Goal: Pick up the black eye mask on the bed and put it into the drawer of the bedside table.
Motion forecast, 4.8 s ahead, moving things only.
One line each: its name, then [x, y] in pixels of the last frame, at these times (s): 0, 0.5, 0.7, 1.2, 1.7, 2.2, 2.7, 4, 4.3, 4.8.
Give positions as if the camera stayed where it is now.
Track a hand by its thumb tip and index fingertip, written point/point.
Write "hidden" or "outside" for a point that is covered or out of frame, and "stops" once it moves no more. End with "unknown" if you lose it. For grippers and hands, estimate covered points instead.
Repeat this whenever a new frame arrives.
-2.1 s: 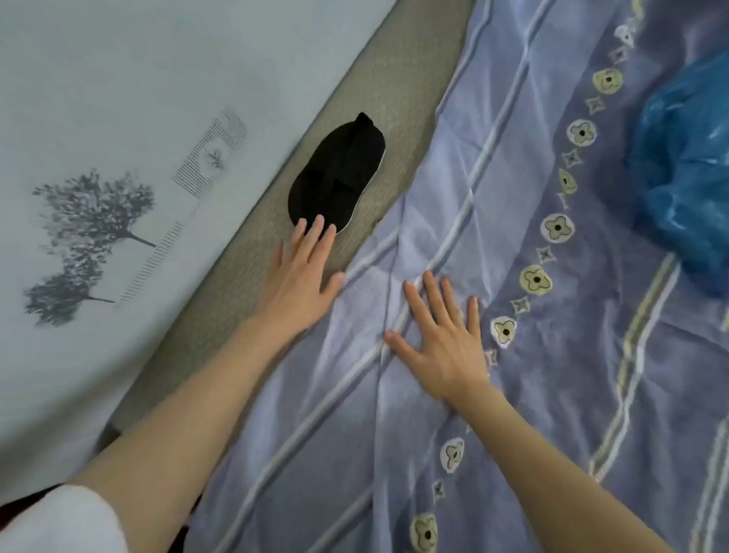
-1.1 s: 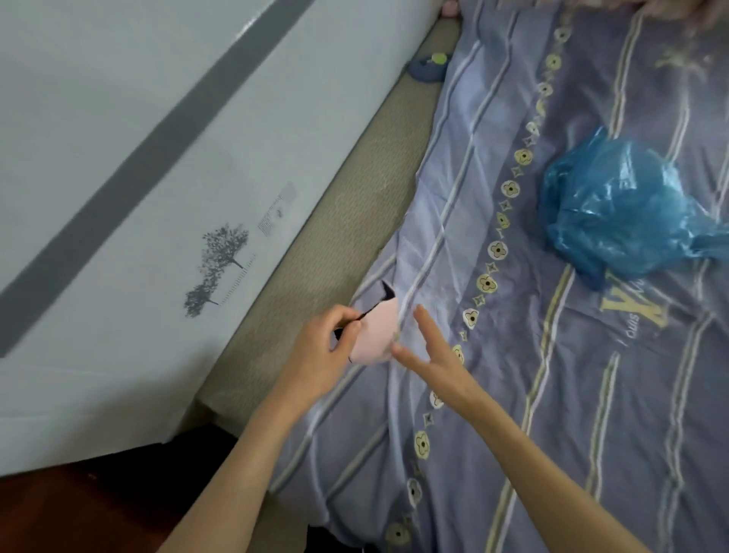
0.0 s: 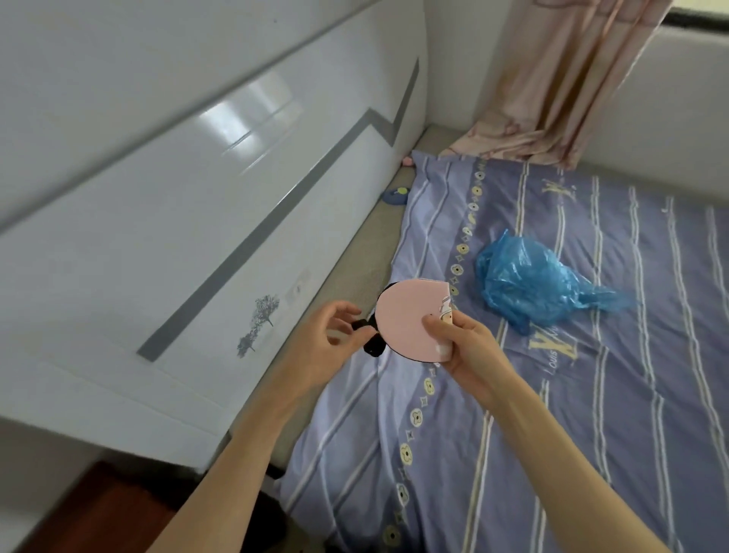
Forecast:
black and pink eye mask: [413, 320] [441, 293] [424, 293] [423, 292] [365, 345] outside outside outside outside outside
left hand: [371, 329]/[364, 315] [303, 297]/[304, 298] [306, 272]/[325, 254] [327, 316]/[316, 339] [278, 325]/[279, 297] outside outside outside outside outside
right hand: [422, 319]/[416, 314] [450, 292]/[446, 290] [434, 292]/[426, 288] [433, 289]/[429, 287] [385, 350]/[376, 337] outside outside outside outside outside

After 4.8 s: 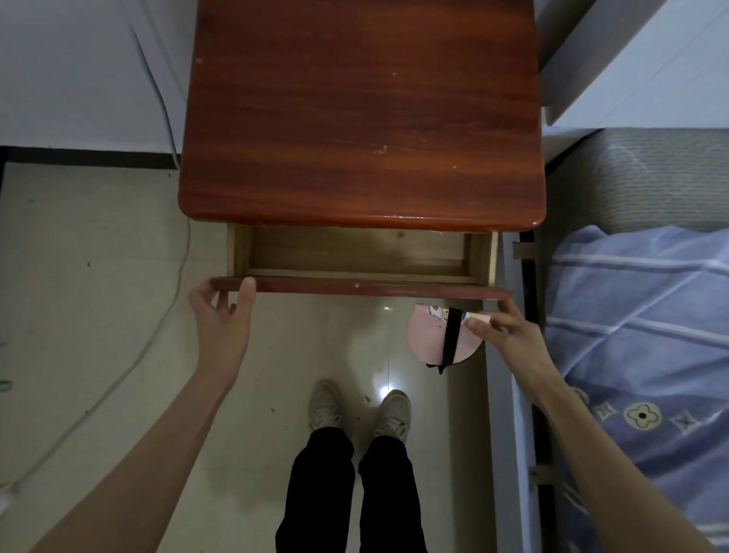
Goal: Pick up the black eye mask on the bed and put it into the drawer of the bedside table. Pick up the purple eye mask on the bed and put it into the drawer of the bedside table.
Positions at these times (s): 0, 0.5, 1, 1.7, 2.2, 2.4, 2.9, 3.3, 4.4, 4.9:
black and pink eye mask: [444, 334] [387, 331] [300, 254] [296, 247] stops
left hand: [253, 282]/[227, 280] [253, 296]/[227, 284] [254, 292]/[225, 283] [252, 296]/[222, 278] [377, 418]/[372, 323] outside unknown
right hand: [464, 323]/[464, 324] [427, 317]/[419, 316] [329, 255]/[338, 247] [346, 299]/[351, 285] [552, 506]/[613, 418] outside unknown

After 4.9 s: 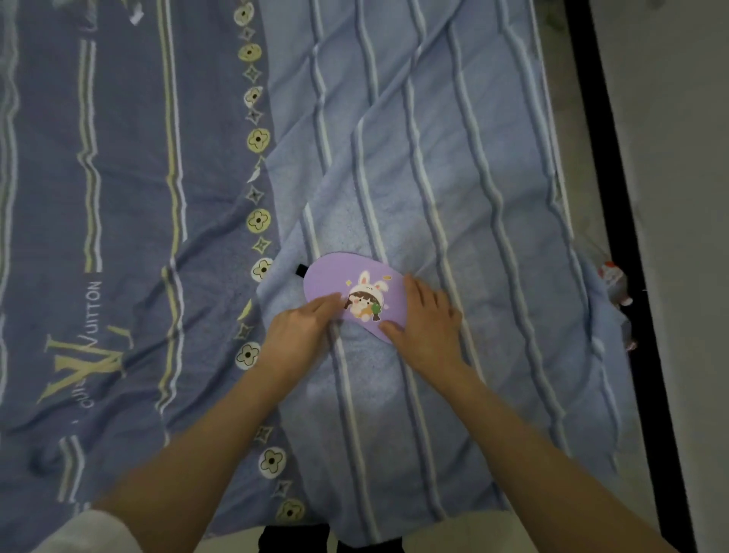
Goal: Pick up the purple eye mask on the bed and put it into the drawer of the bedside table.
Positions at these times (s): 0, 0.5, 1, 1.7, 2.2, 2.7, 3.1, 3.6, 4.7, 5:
purple cartoon eye mask: [360, 295] [356, 316] [382, 378] hidden hidden hidden hidden hidden hidden hidden
left hand: [317, 331]/[341, 304] [333, 320]/[340, 278] [342, 468]/[357, 267] unknown
right hand: [382, 321]/[407, 274] [383, 304]/[378, 309] [418, 307]/[391, 307] unknown

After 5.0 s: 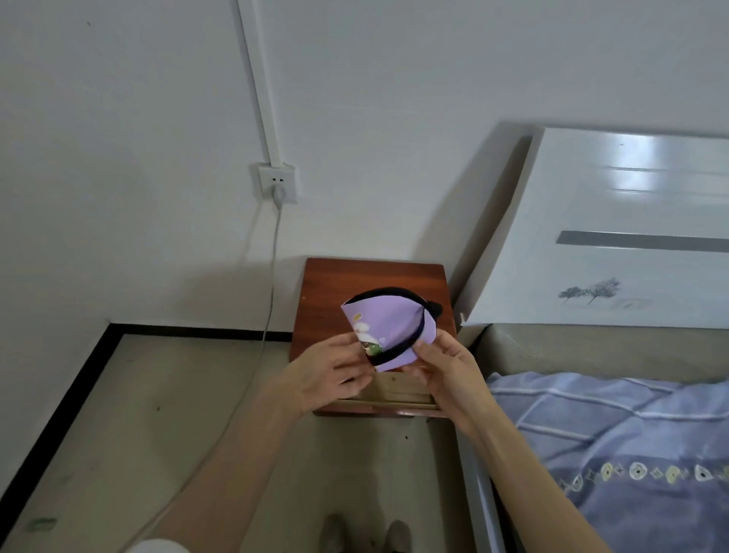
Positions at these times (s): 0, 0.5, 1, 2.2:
purple cartoon eye mask: [391, 327] [396, 372] [396, 389] [393, 378]
wooden drawer: [382, 396] [382, 396] [382, 396] [372, 383]
left hand: [367, 346]/[374, 340] [387, 387]/[381, 375] [347, 418]/[346, 396] [341, 392]/[347, 360]
right hand: [412, 343]/[404, 335] [411, 380]/[409, 377] [404, 398]/[403, 396] [402, 397]/[404, 364]

